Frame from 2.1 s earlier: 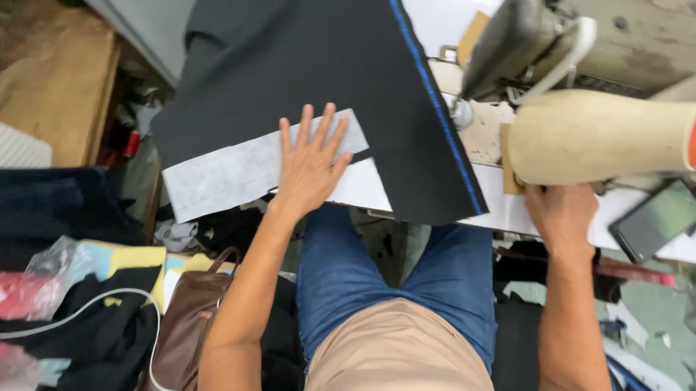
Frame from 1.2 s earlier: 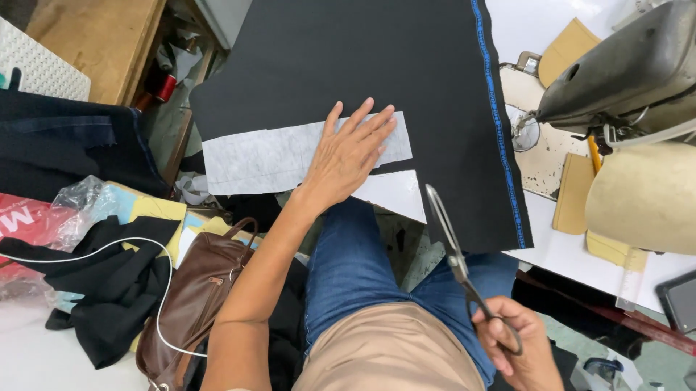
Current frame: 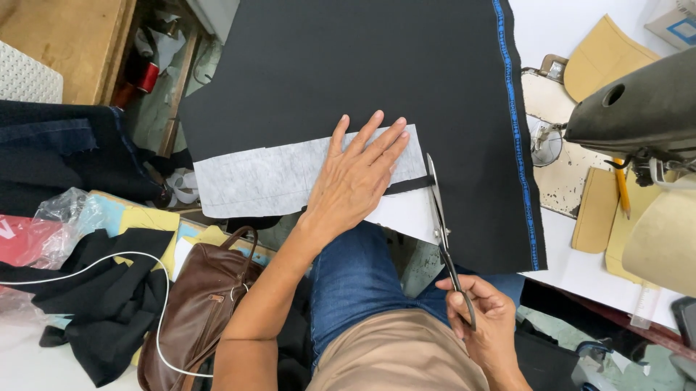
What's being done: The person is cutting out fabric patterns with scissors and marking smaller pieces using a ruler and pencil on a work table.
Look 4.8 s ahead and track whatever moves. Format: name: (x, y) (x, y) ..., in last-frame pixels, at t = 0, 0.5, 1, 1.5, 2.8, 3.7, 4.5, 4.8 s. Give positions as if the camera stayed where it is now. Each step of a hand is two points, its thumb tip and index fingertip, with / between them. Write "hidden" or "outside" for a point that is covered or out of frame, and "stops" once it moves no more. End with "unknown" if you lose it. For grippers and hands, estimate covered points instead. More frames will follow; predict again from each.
metal tailor's scissors: (445, 241) (444, 240) (444, 240) (443, 230) (438, 206) (438, 203) (436, 204) (442, 213)
left hand: (389, 162)/(409, 132) (388, 162)/(409, 133) (389, 162)/(411, 132) (388, 161)/(408, 130) (387, 161)/(405, 135) (397, 169)/(404, 161) (396, 169)/(406, 160) (399, 173)/(409, 156)
right hand: (450, 291)/(440, 283) (449, 290)/(439, 282) (450, 291)/(441, 281) (454, 275)/(439, 266) (443, 257)/(435, 248) (448, 251)/(435, 244) (442, 252)/(434, 245) (460, 258)/(444, 265)

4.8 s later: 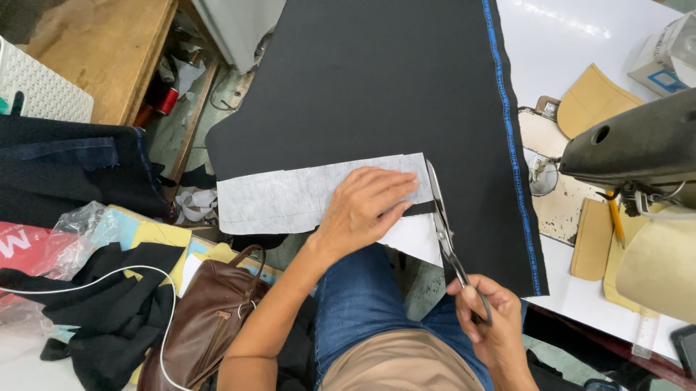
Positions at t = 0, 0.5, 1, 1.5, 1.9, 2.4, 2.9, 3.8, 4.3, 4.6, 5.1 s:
metal tailor's scissors: (447, 239) (489, 174) (474, 243) (466, 250) (449, 280) (448, 254) (448, 241) (442, 237) (433, 225) (429, 219) (419, 208)
large black fabric with blue edge: (388, 112) (389, 100) (480, 111) (467, 105) stops
white pattern strip: (321, 195) (324, 188) (333, 90) (320, 133) stops
left hand: (408, 200)/(417, 185) (370, 13)/outside (534, 119)/(552, 70) (389, 228)/(386, 197) (380, 209)/(382, 200) (380, 207)/(379, 197) (380, 206)/(378, 196) (381, 206)/(378, 193) (380, 203)/(376, 188) (379, 203)/(375, 186) (379, 203)/(373, 183)
right hand: (464, 283)/(449, 290) (469, 227)/(481, 203) (470, 301)/(466, 302) (478, 302)/(470, 291) (509, 309)/(474, 327) (495, 287)/(463, 293) (478, 288)/(464, 281) (474, 281)/(458, 277) (461, 271)/(452, 262) (459, 262)/(445, 261) (444, 253)/(434, 248)

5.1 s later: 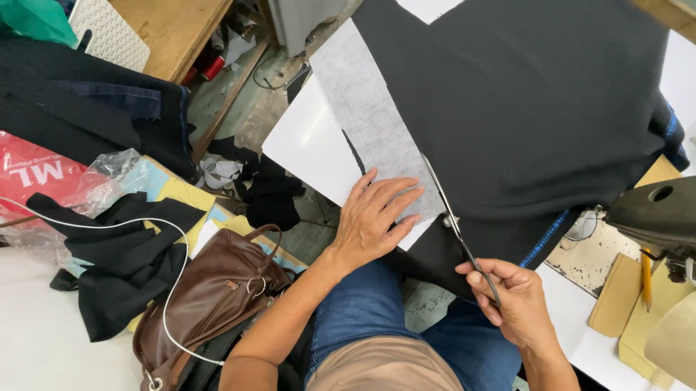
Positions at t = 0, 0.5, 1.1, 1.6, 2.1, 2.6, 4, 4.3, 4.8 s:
metal tailor's scissors: (454, 225) (454, 221) (450, 210) (442, 191) (436, 181) (432, 177) (412, 143) (413, 145) (429, 198)
white pattern strip: (375, 128) (375, 128) (375, 128) (375, 128) (375, 128) (375, 128) (375, 128) (375, 128) (378, 159)
left hand: (420, 211)/(420, 190) (391, 169)/(375, 108) (390, 172)/(374, 110) (390, 172)/(373, 109) (390, 174)/(372, 110) (393, 176)/(373, 112) (390, 179)/(370, 112) (391, 180)/(370, 113) (389, 171)/(384, 151)
right hand: (470, 274)/(460, 266) (476, 269)/(461, 264) (465, 254)/(455, 251) (460, 228)/(447, 230) (454, 216)/(442, 221) (446, 209)/(441, 209) (421, 175)/(421, 177) (421, 180)/(421, 179) (435, 221)/(433, 221)

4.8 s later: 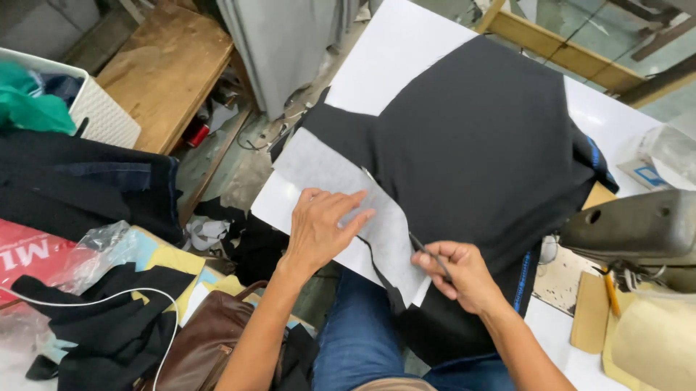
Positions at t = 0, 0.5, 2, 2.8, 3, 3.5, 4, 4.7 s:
metal tailor's scissors: (411, 236) (429, 265) (412, 251) (411, 252) (404, 240) (398, 231) (391, 224) (381, 209)
large black fabric with blue edge: (478, 179) (496, 188) (478, 194) stops
white pattern strip: (361, 206) (359, 202) (352, 225) stops
left hand: (372, 215)/(366, 198) (433, 171)/(429, 157) (364, 213)/(342, 172) (364, 214)/(342, 172) (364, 214)/(342, 172) (363, 213)/(337, 171) stops
right hand: (420, 256)/(418, 257) (448, 304)/(437, 306) (436, 289)/(429, 287) (435, 292)/(427, 287) (428, 277)/(420, 275) (422, 267)/(413, 267) (411, 261)/(405, 258) (399, 239)/(401, 240)

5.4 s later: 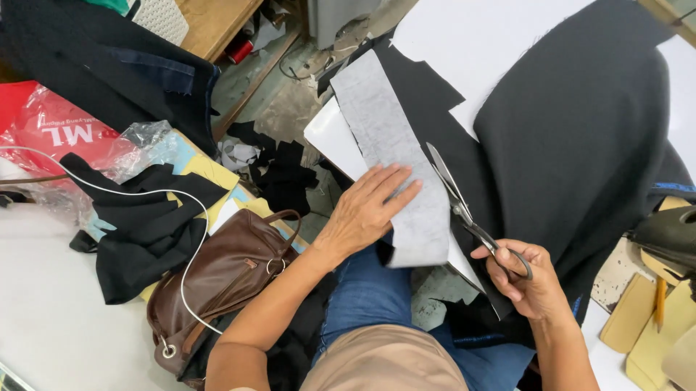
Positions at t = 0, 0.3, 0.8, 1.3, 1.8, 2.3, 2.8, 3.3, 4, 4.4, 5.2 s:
metal tailor's scissors: (464, 215) (462, 219) (455, 215) (452, 213) (447, 193) (444, 203) (444, 217) (441, 213) (439, 210) (435, 205) (430, 204)
white pattern strip: (400, 163) (399, 160) (397, 165) (398, 163) (400, 164) (392, 163) (387, 171) (384, 169) (385, 170) (382, 173) (384, 186)
left hand: (402, 202)/(422, 181) (380, 198)/(419, 192) (372, 204)/(419, 194) (369, 206)/(420, 193) (385, 213)/(425, 204) (376, 210)/(427, 180) (346, 204)/(415, 176) (350, 204)/(415, 180) (351, 209)/(417, 184) (356, 211)/(420, 190) (345, 195)/(407, 172)
right hand: (500, 248)/(481, 250) (493, 256)/(472, 258) (474, 256)/(460, 254) (464, 257)/(456, 249) (464, 232)/(450, 232) (459, 246)/(450, 244) (464, 260)/(451, 256) (456, 252)/(445, 250) (455, 245)/(441, 244) (443, 237)/(434, 234) (444, 241)/(434, 239)

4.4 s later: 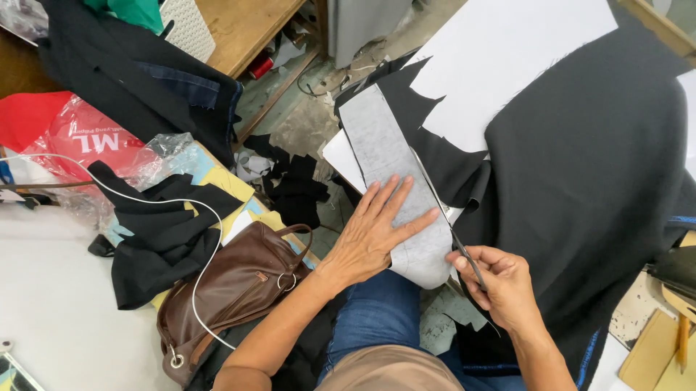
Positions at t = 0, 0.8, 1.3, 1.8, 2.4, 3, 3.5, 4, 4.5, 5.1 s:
metal tailor's scissors: (449, 226) (444, 225) (443, 227) (442, 221) (438, 216) (437, 217) (433, 212) (432, 211) (426, 231) outside
large black fabric with blue edge: (576, 201) (576, 201) (576, 201) (576, 201) (576, 201) (576, 201) (576, 201) (576, 201) (576, 201) (591, 226)
white pattern strip: (398, 192) (400, 205) (400, 205) (402, 212) (402, 225) (402, 229) (400, 234) (400, 236) (393, 265) (550, 349)
left hand: (370, 228)/(436, 211) (361, 212)/(423, 193) (361, 214)/(424, 194) (367, 223)/(429, 206) (356, 210)/(418, 191) (361, 211)/(419, 196) (361, 218)/(420, 204) (360, 222)/(421, 208) (381, 262)/(393, 240) (587, 339)/(599, 343)
right hand: (457, 258)/(447, 254) (458, 263)/(447, 259) (454, 265)/(444, 262) (449, 258)/(440, 252) (449, 252)/(441, 249) (445, 255)/(438, 252) (445, 244)/(436, 246) (439, 249)/(434, 246) (438, 288)/(439, 275) outside

